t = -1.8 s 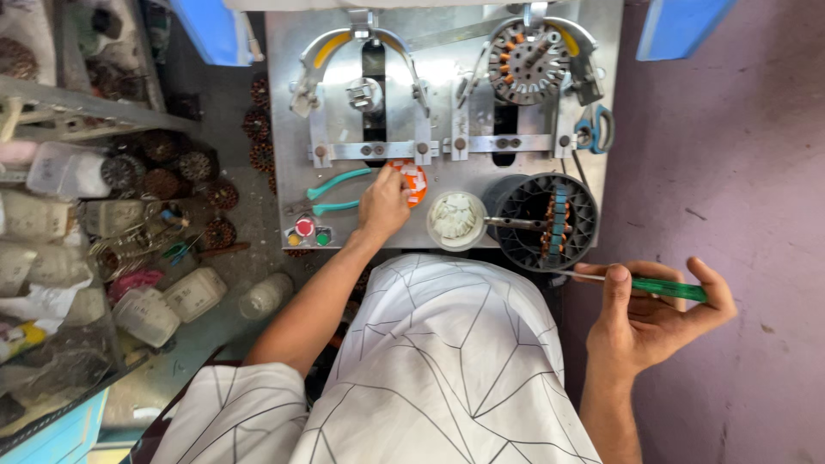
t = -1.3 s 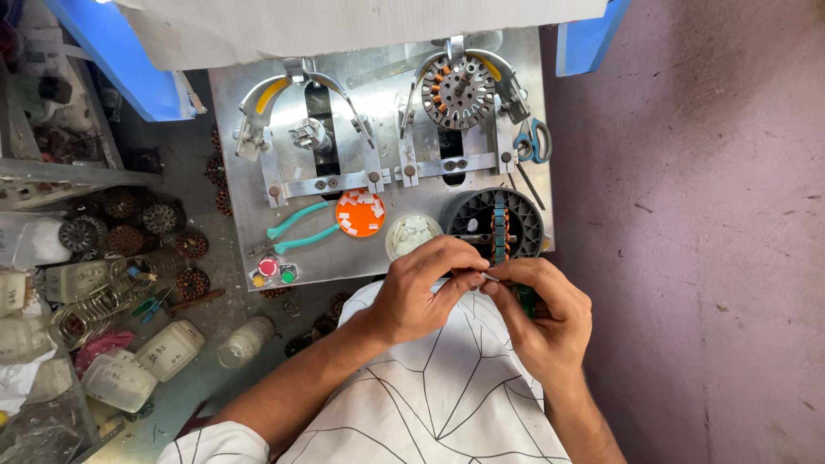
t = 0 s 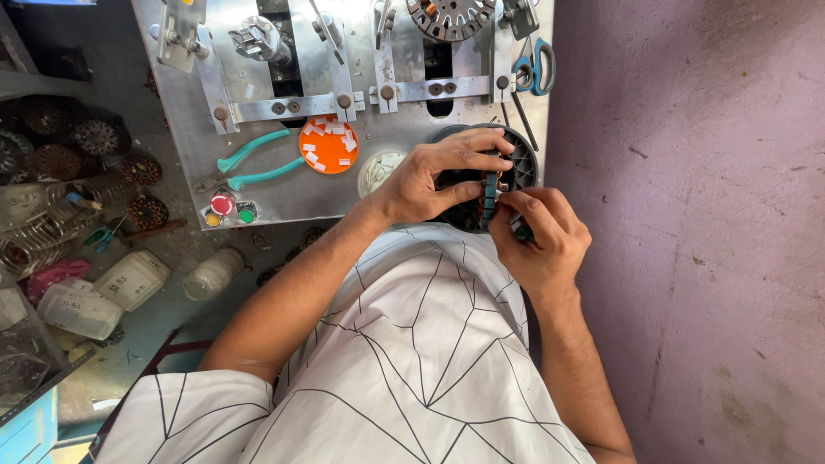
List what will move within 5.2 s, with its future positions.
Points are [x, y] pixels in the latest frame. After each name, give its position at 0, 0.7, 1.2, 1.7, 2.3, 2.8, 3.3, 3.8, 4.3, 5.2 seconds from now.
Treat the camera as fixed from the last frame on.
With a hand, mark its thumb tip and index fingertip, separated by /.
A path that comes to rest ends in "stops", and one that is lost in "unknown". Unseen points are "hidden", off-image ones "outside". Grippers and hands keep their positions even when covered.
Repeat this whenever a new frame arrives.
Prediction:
green-handled screwdriver: [520, 228] [551, 190] [542, 197] [578, 212] [548, 228] [575, 177] [630, 214] [596, 223] [519, 241] [541, 236]
copper-wound teal stator with shaft: [490, 195] [489, 198] [485, 193] [482, 193] [489, 197] [491, 197] [503, 181] [503, 181] [503, 181] [497, 187]
small white insulation piece: hidden hidden hidden hidden hidden hidden hidden hidden [467, 216] [509, 207]
left hand: [484, 196]/[504, 169] [484, 204]/[505, 166] [484, 195]/[501, 162] [493, 238]/[510, 142] [480, 201]/[506, 164] [484, 190]/[507, 163] [357, 127]/[351, 121] [343, 140]/[346, 133] [458, 224]/[457, 206] [478, 199]/[491, 169]
right hand: [505, 204]/[505, 196] [504, 199]/[510, 186] [510, 193]/[514, 181] [555, 214]/[624, 202] [515, 210]/[571, 227] [539, 182]/[604, 157] [590, 195]/[662, 220] [562, 209]/[635, 220] [477, 221]/[485, 209] [519, 212]/[524, 208]

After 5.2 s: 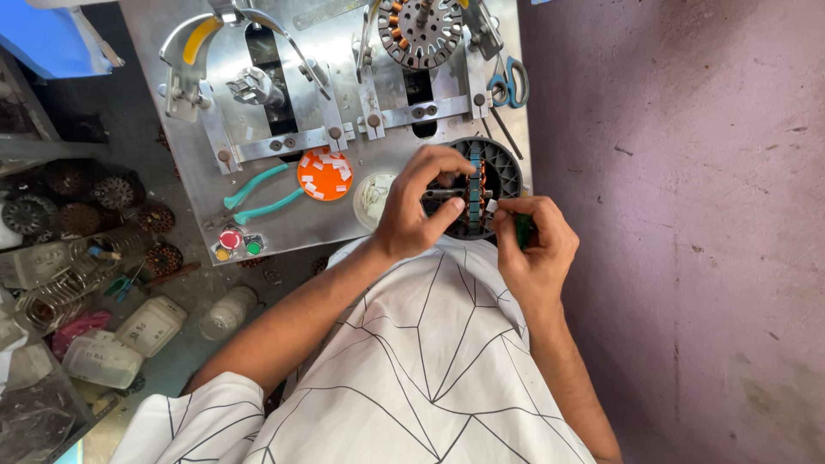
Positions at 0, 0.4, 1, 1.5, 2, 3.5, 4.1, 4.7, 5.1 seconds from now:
green-handled screwdriver: [523, 231] [512, 230] [494, 226] [529, 203] [519, 207] [557, 207] [586, 217] [577, 227] [514, 248]
copper-wound teal stator with shaft: [476, 188] [468, 203] [466, 203] [464, 208] [471, 202] [476, 198] [481, 189] stops
left hand: [460, 201]/[468, 172] [464, 215]/[479, 178] [464, 204]/[479, 178] [462, 212]/[477, 176] [465, 203]/[481, 171] [470, 202]/[491, 170] [405, 166]/[397, 157] [335, 162]/[331, 159] [458, 229]/[465, 224]
right hand: [501, 210]/[504, 206] [485, 208]/[492, 202] [478, 213]/[478, 203] [482, 206]/[485, 194] [494, 202]/[503, 181] [521, 193]/[575, 194] [554, 193]/[609, 212] [560, 213]/[588, 198] [470, 232]/[482, 222]

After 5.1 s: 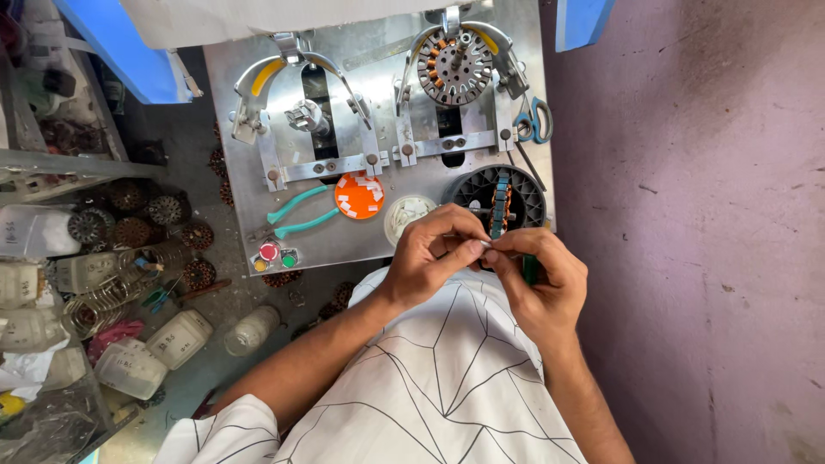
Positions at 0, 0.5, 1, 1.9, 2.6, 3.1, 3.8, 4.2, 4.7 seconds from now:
green-handled screwdriver: [530, 267] [532, 272] [534, 258] [524, 237] [537, 220] [568, 235] [564, 252] [536, 255] [557, 207]
copper-wound teal stator with shaft: [500, 210] [500, 210] [494, 218] [493, 224] [491, 228] [487, 226] [490, 222] [486, 224] [484, 229]
small white insulation piece: [486, 245] [499, 255] [508, 227] hidden hidden hidden hidden hidden hidden
left hand: [476, 247]/[483, 244] [490, 255]/[489, 245] [479, 226]/[491, 200] [490, 225]/[507, 202] [481, 228]/[504, 203] [485, 249]/[503, 196] [482, 239]/[508, 189] [478, 228]/[499, 197] [478, 226]/[497, 200]
right hand: [487, 250]/[499, 241] [507, 258]/[513, 251] [512, 233]/[517, 229] [505, 234]/[507, 219] [502, 230]/[509, 219] [564, 230]/[591, 194] [536, 242]/[601, 239] [514, 237]/[556, 249] [531, 211]/[581, 177]

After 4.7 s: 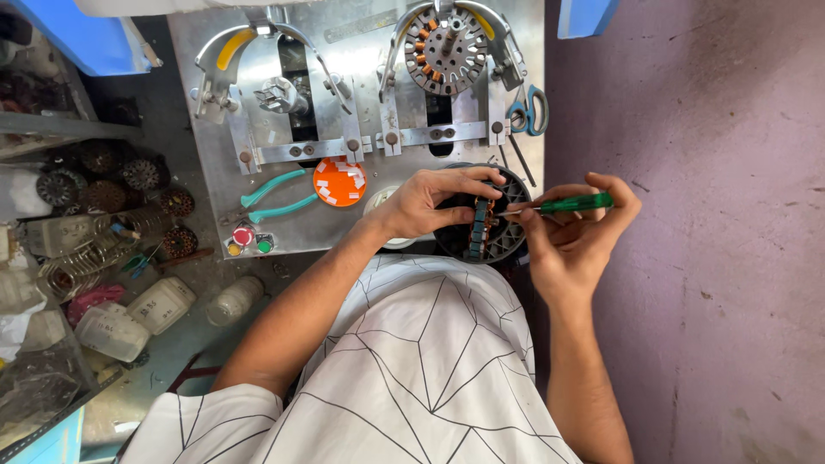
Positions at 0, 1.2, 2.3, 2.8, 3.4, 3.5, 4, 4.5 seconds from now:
green-handled screwdriver: [559, 206] [571, 258] [528, 274] [539, 258] [539, 249] [554, 243] [556, 230] [573, 236]
copper-wound teal stator with shaft: [481, 223] [497, 210] [497, 210] [501, 232] [502, 238] [502, 238] [499, 243] [495, 231]
small white insulation piece: hidden hidden [493, 258] [513, 230] hidden hidden hidden hidden
left hand: [475, 220]/[496, 194] [348, 176]/[346, 172] [487, 252]/[488, 246] [494, 239]/[519, 209] [498, 232]/[518, 214] [496, 237]/[518, 214] [492, 245]/[514, 217] [491, 277]/[521, 184]
right hand: [531, 208]/[588, 176] [552, 246]/[574, 219] [503, 254]/[506, 251] [519, 234]/[527, 230] [516, 248]/[519, 233] [512, 246]/[518, 232] [512, 242]/[521, 232] [571, 235]/[602, 195]

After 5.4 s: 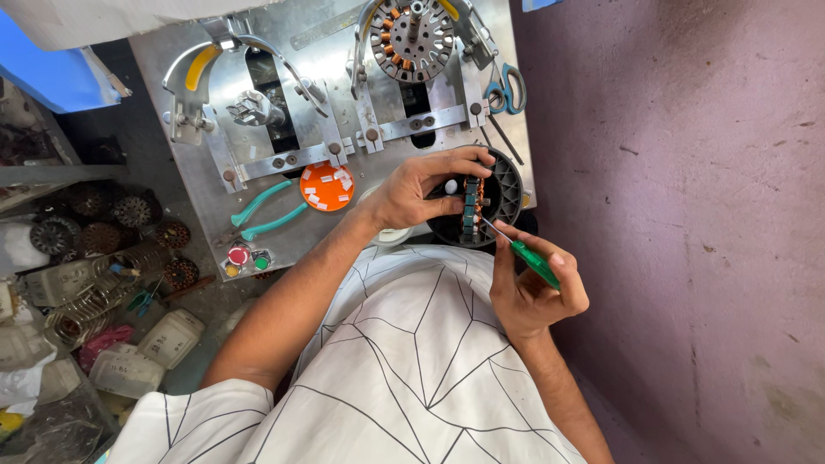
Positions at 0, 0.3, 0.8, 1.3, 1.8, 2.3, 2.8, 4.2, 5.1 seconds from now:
green-handled screwdriver: [526, 255] [524, 242] [551, 192] [572, 247] [418, 310] [503, 249] [537, 270] [507, 243] [529, 209]
copper-wound teal stator with shaft: [472, 206] [473, 210] [477, 212] [488, 192] [488, 192] [488, 192] [488, 192] [481, 213] [477, 219]
small white insulation piece: hidden hidden hidden hidden [339, 175] [464, 232] [498, 239] hidden hidden
left hand: [465, 212]/[487, 174] [465, 214]/[486, 178] [471, 212]/[491, 182] [369, 178]/[365, 170] [337, 181]/[334, 178] [456, 232]/[460, 220] [489, 246]/[491, 234] [476, 212]/[495, 192] [471, 218]/[488, 193]
right hand: [504, 239]/[550, 258] [499, 224]/[543, 235] [524, 197]/[576, 159] [522, 228]/[581, 238] [410, 333]/[425, 296] [465, 237]/[472, 219] [503, 243]/[507, 235] [491, 224]/[493, 214] [489, 217]/[497, 204]

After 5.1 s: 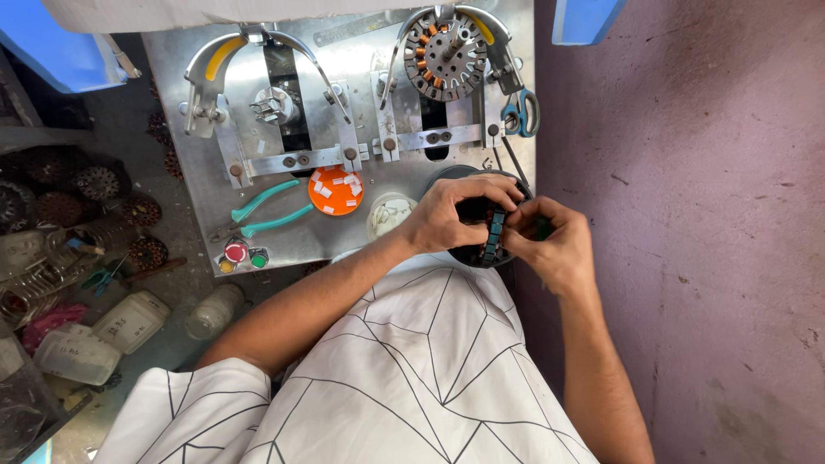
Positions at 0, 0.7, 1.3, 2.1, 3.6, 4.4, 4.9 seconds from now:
green-handled screwdriver: [541, 228] [580, 254] [546, 256] [548, 244] [526, 270] [524, 259] [517, 251]
copper-wound teal stator with shaft: [494, 233] [498, 225] [498, 228] [505, 221] [501, 204] [495, 227] [496, 224]
small white insulation piece: hidden hidden hidden hidden [496, 251] [505, 226] hidden
left hand: [487, 232]/[507, 209] [497, 267]/[529, 185] [485, 231]/[513, 199] [490, 215]/[500, 183] [487, 250]/[490, 242] [488, 234]/[512, 206] [490, 229]/[511, 206]
right hand: [502, 232]/[511, 221] [552, 244]/[620, 243] [521, 239]/[570, 245] [527, 226]/[570, 223] [506, 255]/[512, 248] [504, 236]/[511, 229] [501, 240]/[505, 229]

